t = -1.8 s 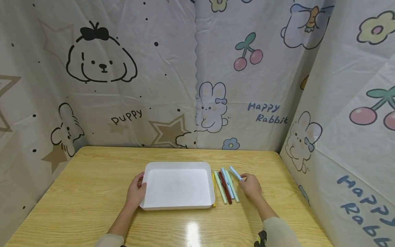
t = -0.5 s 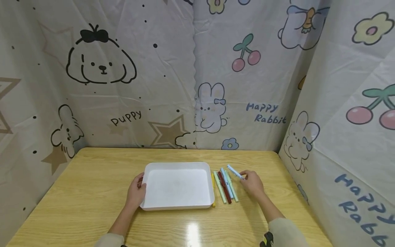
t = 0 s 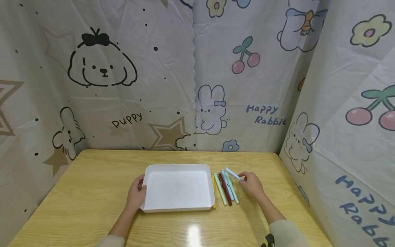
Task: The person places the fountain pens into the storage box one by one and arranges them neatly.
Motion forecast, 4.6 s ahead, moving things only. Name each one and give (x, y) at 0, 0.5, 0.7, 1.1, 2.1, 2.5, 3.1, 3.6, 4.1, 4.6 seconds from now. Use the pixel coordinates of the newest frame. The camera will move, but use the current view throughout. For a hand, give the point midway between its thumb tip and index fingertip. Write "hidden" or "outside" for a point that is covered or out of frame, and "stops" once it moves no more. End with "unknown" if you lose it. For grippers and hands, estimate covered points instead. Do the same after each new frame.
light blue fountain pen: (236, 177) (235, 177) (234, 177) (233, 177) (228, 178) (227, 178) (224, 179) (222, 180) (218, 181) (215, 181)
right hand: (237, 177) (235, 178) (234, 178) (233, 177) (230, 178) (228, 178) (225, 179) (224, 180) (220, 182) (216, 182)

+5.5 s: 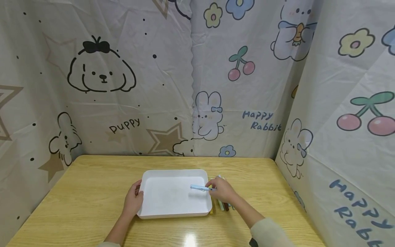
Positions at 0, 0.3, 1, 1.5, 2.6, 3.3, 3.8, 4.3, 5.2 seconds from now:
light blue fountain pen: (206, 189) (203, 190) (197, 193) (193, 194) (186, 202) (183, 205) stops
right hand: (207, 189) (205, 189) (199, 192) (196, 193) (188, 200) (185, 204) stops

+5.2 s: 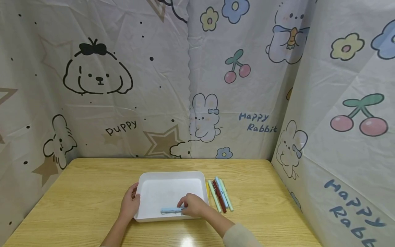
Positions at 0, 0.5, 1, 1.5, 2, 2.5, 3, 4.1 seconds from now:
right hand: (181, 208) (180, 208) (181, 202) (185, 196) (189, 192) (194, 187) (200, 184) (215, 181)

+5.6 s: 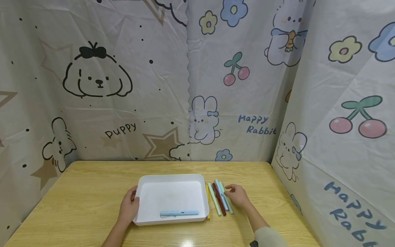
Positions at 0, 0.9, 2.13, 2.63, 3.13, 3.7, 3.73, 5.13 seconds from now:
light green fountain pen: (227, 198) (227, 197) (227, 195) (228, 193) (228, 192) (228, 191) (228, 191) (224, 190)

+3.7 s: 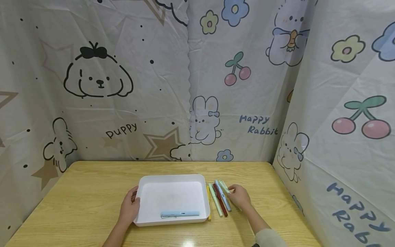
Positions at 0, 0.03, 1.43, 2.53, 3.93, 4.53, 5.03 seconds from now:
light green fountain pen: (229, 192) (229, 192) (225, 192) (220, 191) (210, 191) (206, 193) (201, 194)
right hand: (227, 190) (227, 190) (224, 189) (219, 189) (210, 190) (206, 191) (202, 193)

